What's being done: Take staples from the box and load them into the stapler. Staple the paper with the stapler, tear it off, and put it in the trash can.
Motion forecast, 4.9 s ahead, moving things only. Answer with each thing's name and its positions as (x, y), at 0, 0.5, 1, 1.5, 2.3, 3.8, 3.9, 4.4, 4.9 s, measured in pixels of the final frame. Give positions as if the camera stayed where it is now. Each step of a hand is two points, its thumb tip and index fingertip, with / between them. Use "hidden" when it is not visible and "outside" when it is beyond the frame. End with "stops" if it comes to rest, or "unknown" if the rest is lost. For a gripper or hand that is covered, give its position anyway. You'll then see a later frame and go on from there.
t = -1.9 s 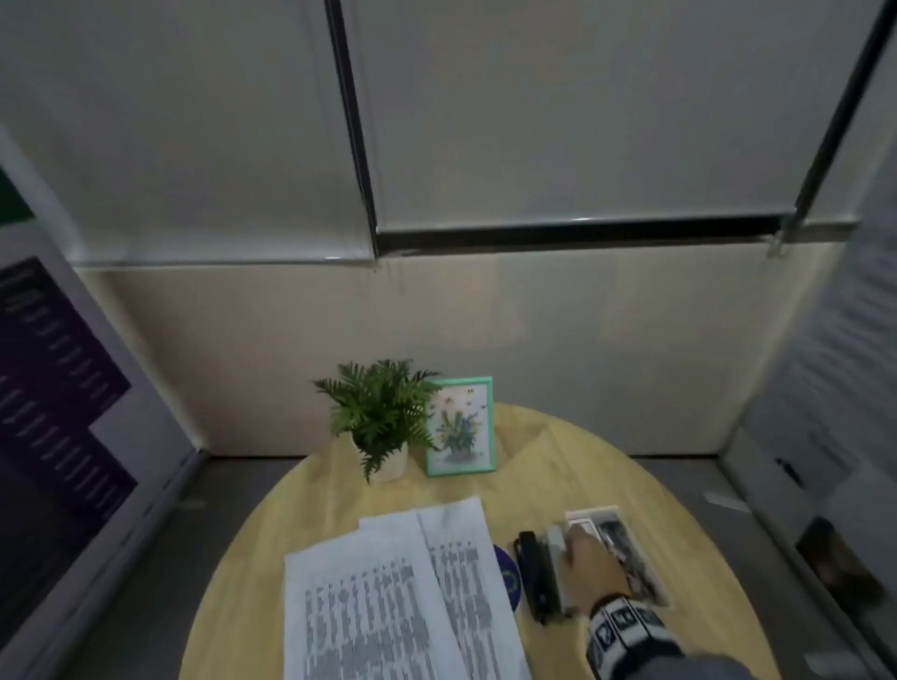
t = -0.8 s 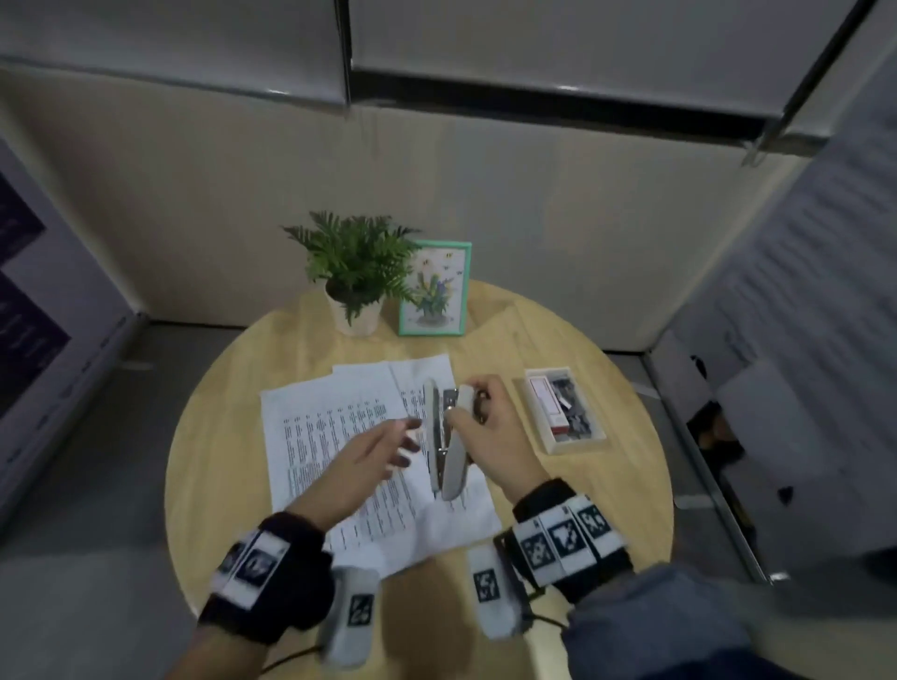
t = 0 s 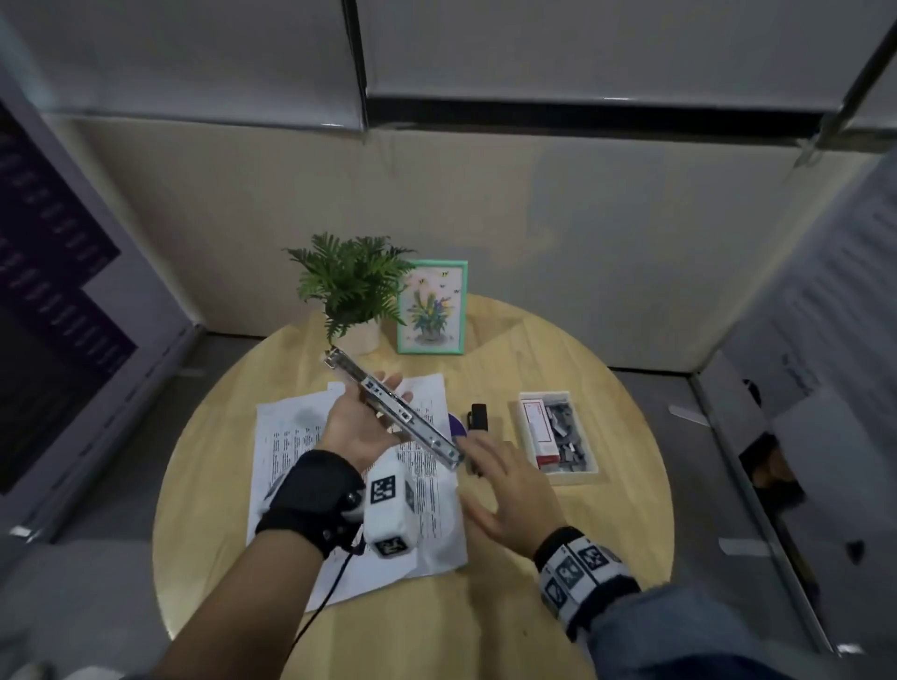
light gray stapler: (394, 408) (400, 432) (411, 455) (431, 463) (434, 471) (399, 475) (406, 460) (452, 457) (458, 492)
left hand: (360, 373)/(389, 376) (366, 387)/(396, 393) (397, 397)/(417, 409) (416, 402)/(441, 418) (431, 419)/(444, 419) (381, 461)/(386, 446) (394, 455)/(396, 437) (421, 479)/(436, 475) (306, 546)/(241, 525)
right hand: (458, 484)/(460, 441) (562, 419)/(556, 416) (565, 430)/(564, 436) (488, 384)/(482, 381) (441, 401)/(431, 392) (432, 504)/(435, 499) (433, 456)/(438, 462) (463, 401)/(431, 441) (465, 433)/(443, 481)

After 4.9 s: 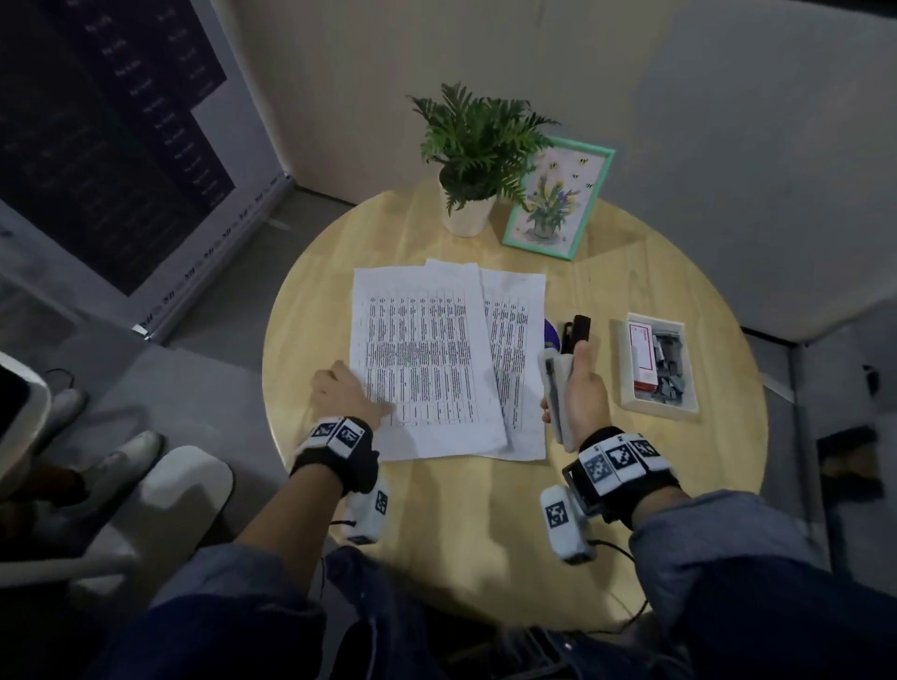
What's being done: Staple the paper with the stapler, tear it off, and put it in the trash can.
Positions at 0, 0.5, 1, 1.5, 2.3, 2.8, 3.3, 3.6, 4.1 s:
light gray stapler: (556, 395) (481, 443) (377, 452) (374, 449) (400, 442) (424, 417) (510, 410) (611, 352) (604, 361)
printed paper sheet: (421, 359) (396, 319) (357, 235) (371, 240) (399, 248) (412, 256) (374, 306) (468, 303) (493, 267)
left hand: (393, 405)/(338, 371) (362, 359)/(362, 348) (322, 306)/(323, 273) (335, 313)/(337, 285) (362, 317)/(363, 291) (349, 329)/(310, 271) (402, 357)/(430, 342) (418, 264)/(420, 265) (443, 217)/(460, 213)
right hand: (581, 340)/(542, 382) (498, 385)/(480, 412) (409, 379)/(397, 426) (434, 367)/(389, 412) (447, 375)/(415, 409) (471, 365)/(449, 410) (532, 337)/(500, 381) (592, 339)/(601, 361) (624, 284)/(629, 268)

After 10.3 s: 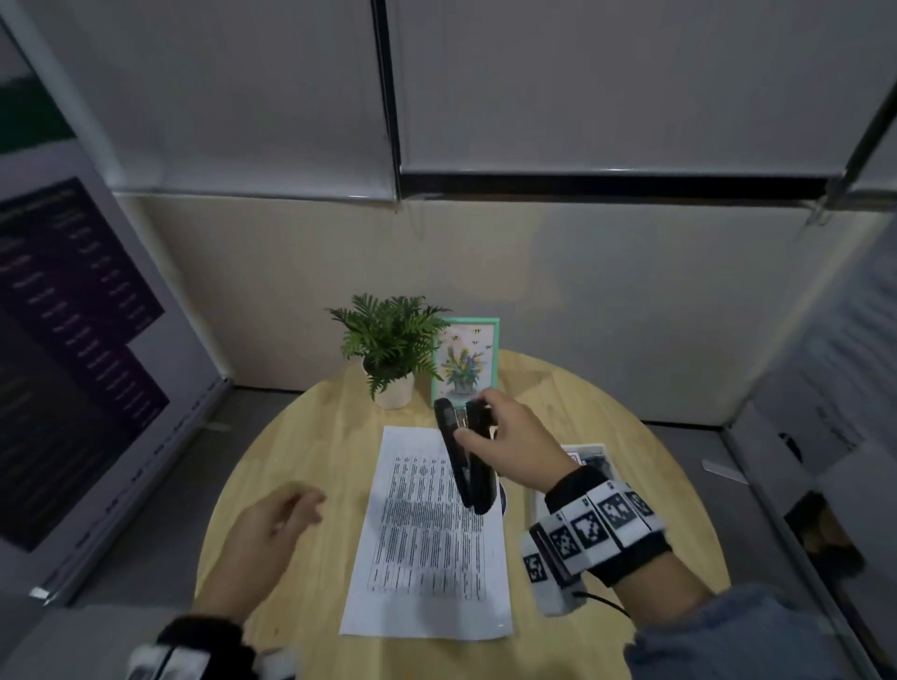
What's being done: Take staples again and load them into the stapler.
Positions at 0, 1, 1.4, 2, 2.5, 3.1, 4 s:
black stapler: hidden (411, 457) (443, 462) (442, 482) (454, 479) (455, 490) (445, 526)

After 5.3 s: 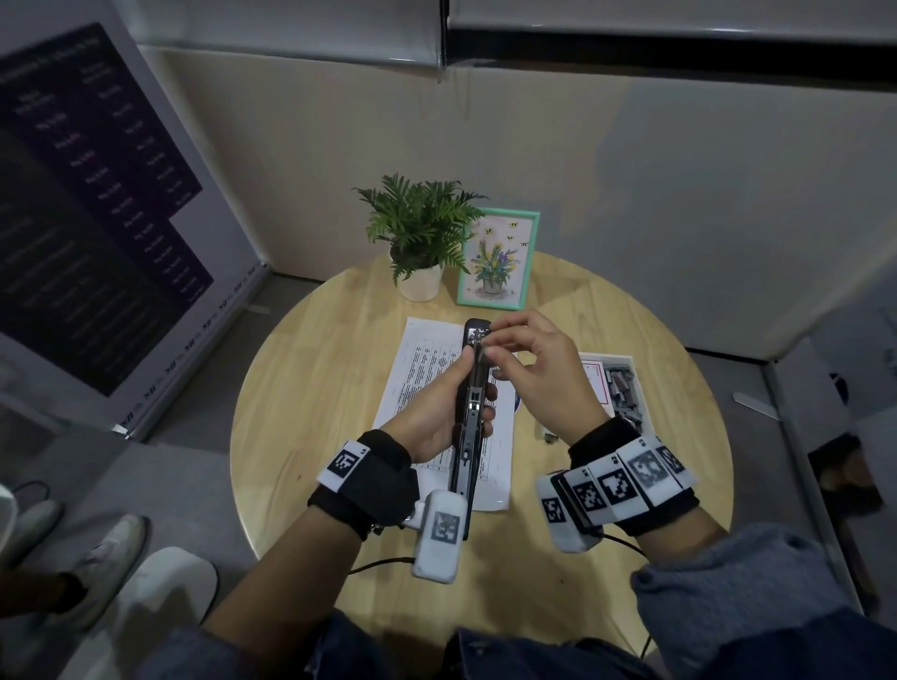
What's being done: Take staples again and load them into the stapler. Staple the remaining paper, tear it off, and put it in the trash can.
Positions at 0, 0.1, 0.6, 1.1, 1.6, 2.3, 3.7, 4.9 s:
black stapler: (469, 421) (469, 420) (475, 427) (468, 425) (449, 396) (505, 438) (532, 451) (521, 424)
printed paper sheet: (437, 400) (437, 400) (437, 400) (437, 400) (437, 400) (437, 400) (416, 248) (469, 227)
strip of staples: (479, 345) (478, 345) (480, 350) (460, 361) hidden hidden hidden hidden
left hand: (470, 343)/(498, 372) (471, 344)/(498, 374) (474, 347)/(510, 364) (453, 354)/(485, 362) (432, 371)/(445, 383) (410, 408)/(397, 398) (374, 319)/(370, 298) (414, 303)/(409, 279)
right hand: (488, 347)/(479, 343) (488, 348)/(480, 342) (487, 348)/(482, 344) (490, 344)/(506, 339) (461, 405)/(468, 413) (515, 369)/(490, 417) (556, 384)/(542, 436) (547, 356)/(521, 395)

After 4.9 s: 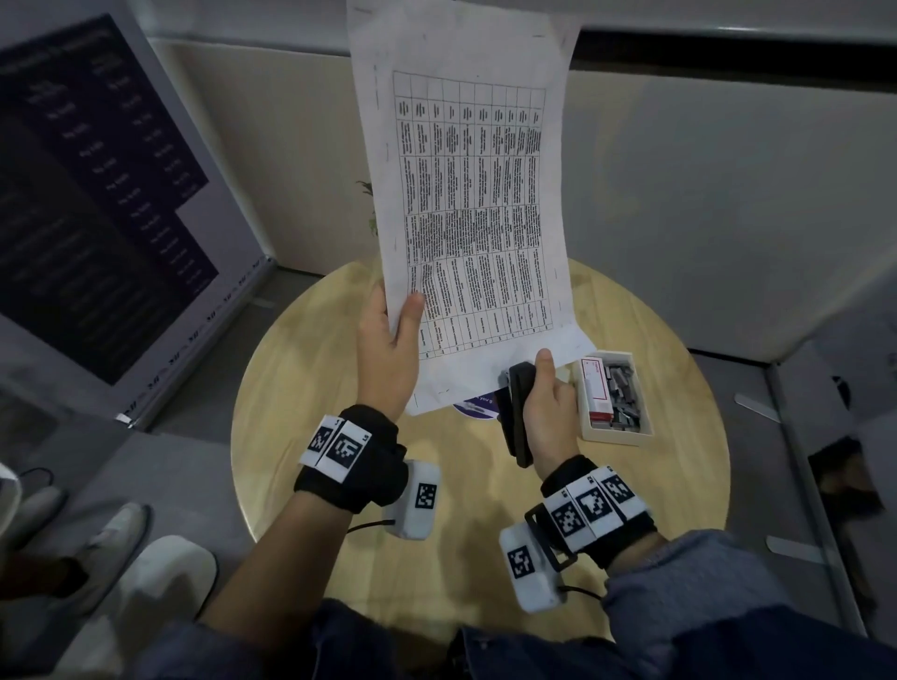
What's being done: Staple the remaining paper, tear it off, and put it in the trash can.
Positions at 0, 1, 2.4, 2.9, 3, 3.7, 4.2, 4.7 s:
printed paper sheet: (469, 217) (425, 230) (426, 285) (474, 423) (460, 451) (460, 466) (459, 459) (451, 383)
left hand: (413, 291)/(409, 268) (371, 289)/(369, 274) (354, 298)/(328, 261) (470, 324)/(470, 318) (469, 315)/(472, 326) (466, 326)/(463, 338) (447, 296)/(444, 325) (444, 315)/(433, 319)
right hand: (544, 347)/(518, 384) (510, 370)/(497, 400) (488, 338)/(476, 335) (489, 335)/(485, 342) (494, 327)/(489, 343) (494, 322)/(486, 339) (502, 335)/(494, 335) (482, 317)/(476, 291)

